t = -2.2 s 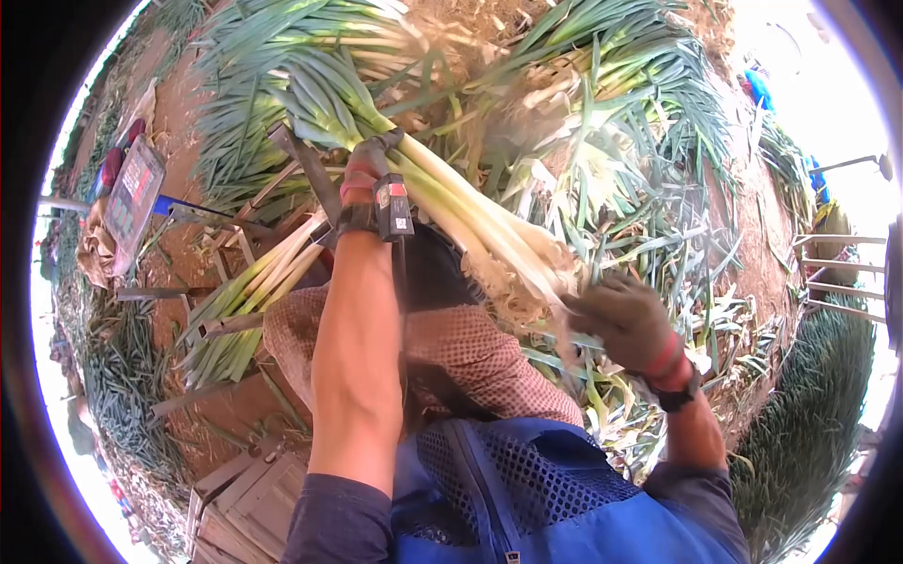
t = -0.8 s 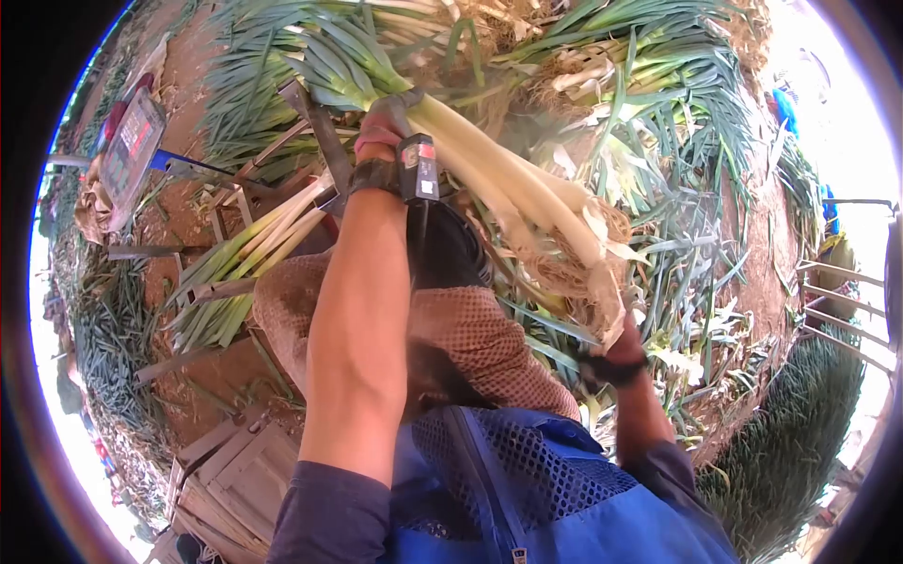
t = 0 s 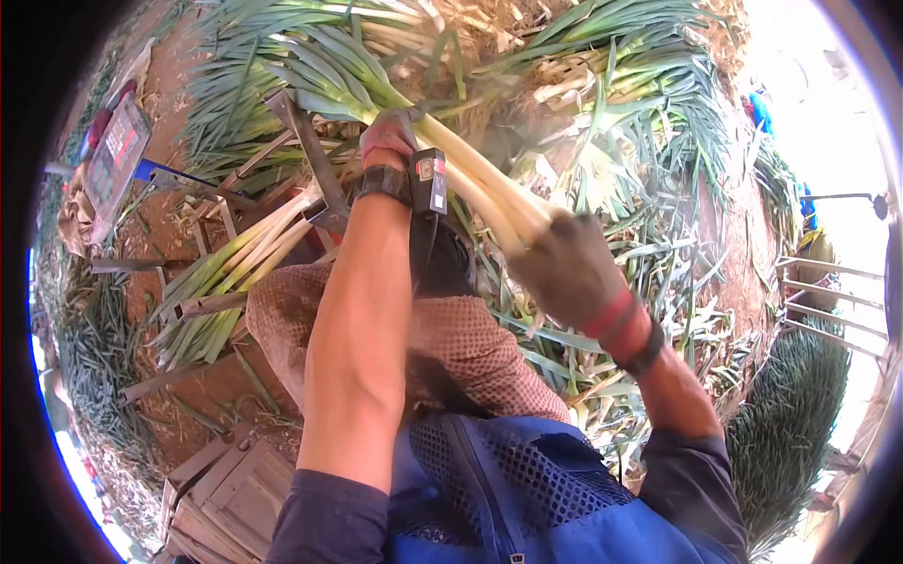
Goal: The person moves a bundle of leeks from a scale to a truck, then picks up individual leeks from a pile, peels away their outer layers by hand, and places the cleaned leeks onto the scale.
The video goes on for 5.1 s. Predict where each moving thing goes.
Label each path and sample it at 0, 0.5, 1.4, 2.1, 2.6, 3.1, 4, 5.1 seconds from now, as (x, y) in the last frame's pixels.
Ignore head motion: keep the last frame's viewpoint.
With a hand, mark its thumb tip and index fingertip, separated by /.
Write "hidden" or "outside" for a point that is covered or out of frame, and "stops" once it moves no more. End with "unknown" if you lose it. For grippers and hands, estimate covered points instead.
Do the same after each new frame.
bunch of leeks: (423, 138) (429, 146) (433, 162) (438, 165) (427, 167) (442, 176) (81, 336) (197, 242)
left hand: (421, 142)/(419, 109) (412, 133)/(415, 113) (445, 160)/(445, 141) (451, 156)/(455, 149) (443, 163)/(450, 151) (443, 217)/(437, 183) unknown
right hand: (530, 273)/(534, 274) (582, 253)/(595, 252) (536, 305)/(544, 236) (500, 264)/(515, 243) (505, 274)/(472, 268) (521, 374)/(528, 323) (322, 250)/(223, 193) (265, 195)/(266, 183)

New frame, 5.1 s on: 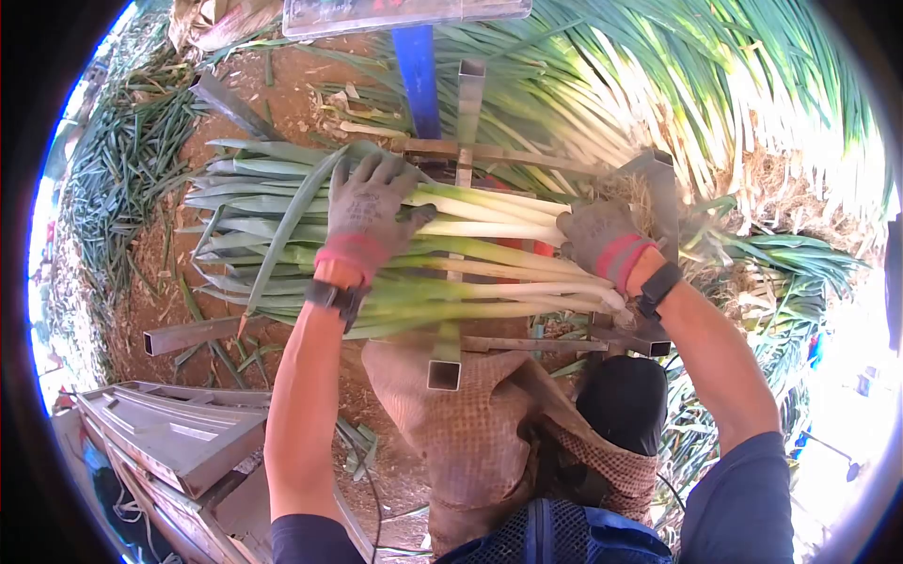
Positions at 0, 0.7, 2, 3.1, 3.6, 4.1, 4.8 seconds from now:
bunch of leeks: (423, 209) (447, 210) hidden hidden hidden hidden hidden
bunch of leeks: hidden hidden (784, 340) (770, 346) (780, 411) (772, 460) (758, 481)
left hand: (420, 211)/(411, 176) (423, 202)/(406, 181) (434, 288)/(424, 274) (436, 413)/(428, 396) (746, 414)/(747, 396) (793, 436)/(794, 412) (727, 458)/(721, 454)
right hand: (569, 247)/(576, 233) (549, 235)/(548, 211) (754, 319)/(751, 326) (741, 351)/(739, 351) (738, 446)/(737, 435) (743, 490)/(743, 479) (721, 523)/(716, 510)

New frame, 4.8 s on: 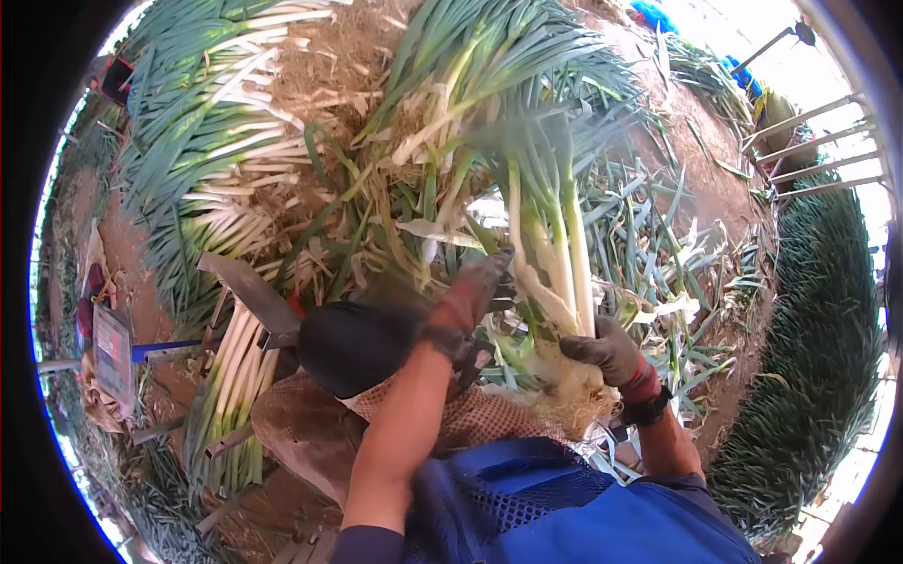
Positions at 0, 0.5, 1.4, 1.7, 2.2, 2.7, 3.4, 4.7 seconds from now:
bunch of leeks: (553, 240) (525, 256) (546, 245) (538, 224) (504, 258) (380, 271) (401, 238) (395, 258)
left hand: (509, 263)/(514, 261) (513, 277)/(519, 274) (517, 307)/(517, 286) (507, 328)/(509, 311) (524, 259)/(536, 265) (386, 227)/(398, 229) (382, 210)/(385, 216) (412, 224)/(411, 224)
right hand: (564, 343)/(554, 327) (534, 290)/(528, 301) (548, 267)/(537, 262) (537, 246)/(531, 247) (501, 332)/(519, 309) (472, 439)/(458, 415) (642, 358)/(655, 322) (425, 359)/(418, 336)

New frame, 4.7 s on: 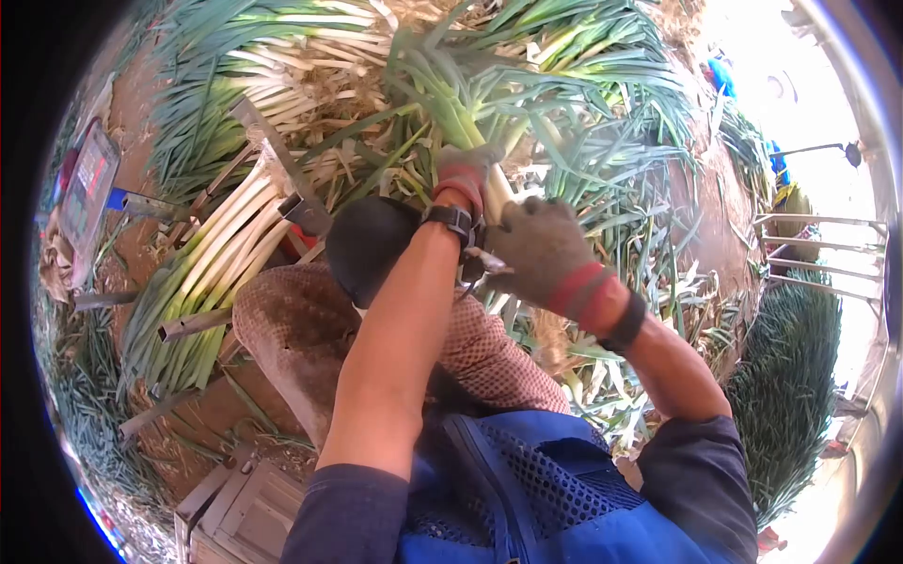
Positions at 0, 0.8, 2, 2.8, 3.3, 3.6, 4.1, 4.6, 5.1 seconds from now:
bunch of leeks: (483, 169) (484, 176) (459, 195) (115, 278) (180, 244) (194, 237) (209, 221) hidden hidden
left hand: (493, 151)/(486, 152) (487, 132)/(491, 158) (340, 116)/(379, 80) (86, 333)/(87, 314) (157, 241)/(149, 234) (172, 242)/(168, 239) (178, 248)/(174, 240) (151, 267)/(147, 255) (125, 371)/(123, 363)
right hand: (506, 272)/(507, 245) (513, 303)/(536, 253) (580, 415)/(567, 373) (170, 203)/(142, 188) (222, 200)/(209, 183) (231, 189)/(229, 180) (220, 170)/(217, 163) (528, 231)/(528, 239) (535, 253)/(536, 251)

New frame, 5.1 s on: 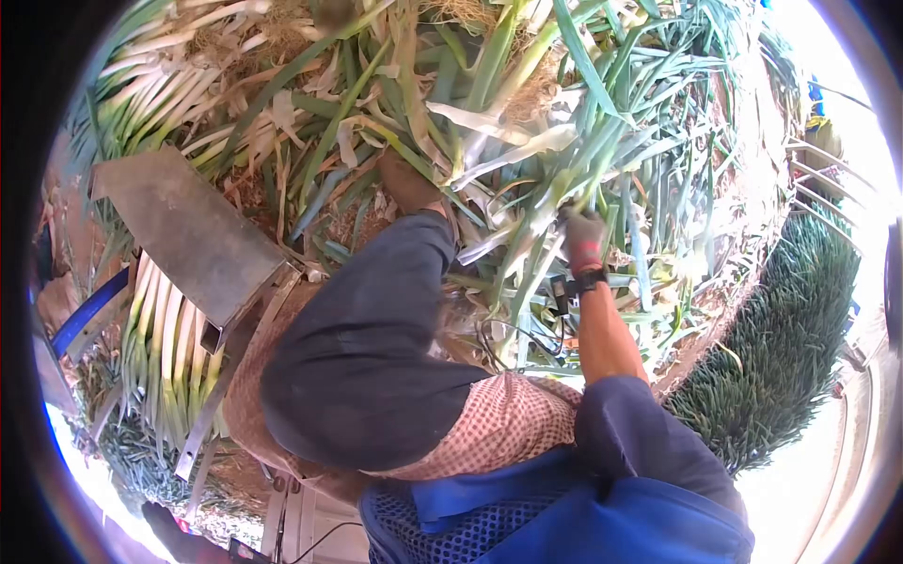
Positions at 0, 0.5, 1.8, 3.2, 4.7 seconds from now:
small bunch of leeks: (564, 195) (556, 184) (544, 159) (415, 230) hidden
left hand: (171, 503)/(163, 489) (155, 511)/(139, 459) (524, 292)/(520, 260) (343, 135)/(345, 157) unknown
right hand: (563, 209)/(565, 204) (547, 192)/(555, 188) (551, 160)/(552, 158) (604, 355)/(613, 329) (369, 558)/outside

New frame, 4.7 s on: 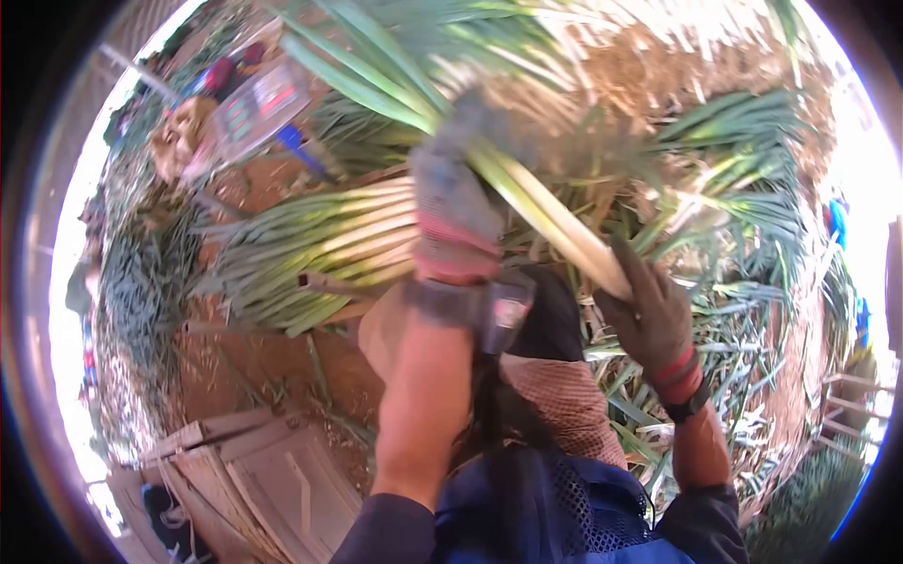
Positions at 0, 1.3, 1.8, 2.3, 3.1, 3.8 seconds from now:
leeks with roots: hidden (711, 271) (750, 300) (706, 209) (753, 301) (675, 247)
left hand: (470, 123)/(471, 109) (420, 307)/(415, 299) (551, 132)/(548, 123) (525, 106)/(520, 102) (417, 256)/(412, 242) (645, 234)/(643, 227)
right hand: (602, 296)/(619, 240) (674, 271)/(668, 280) (748, 307)/(739, 297) (672, 202)/(678, 207) (735, 325)/(730, 325) (667, 385)/(654, 366)

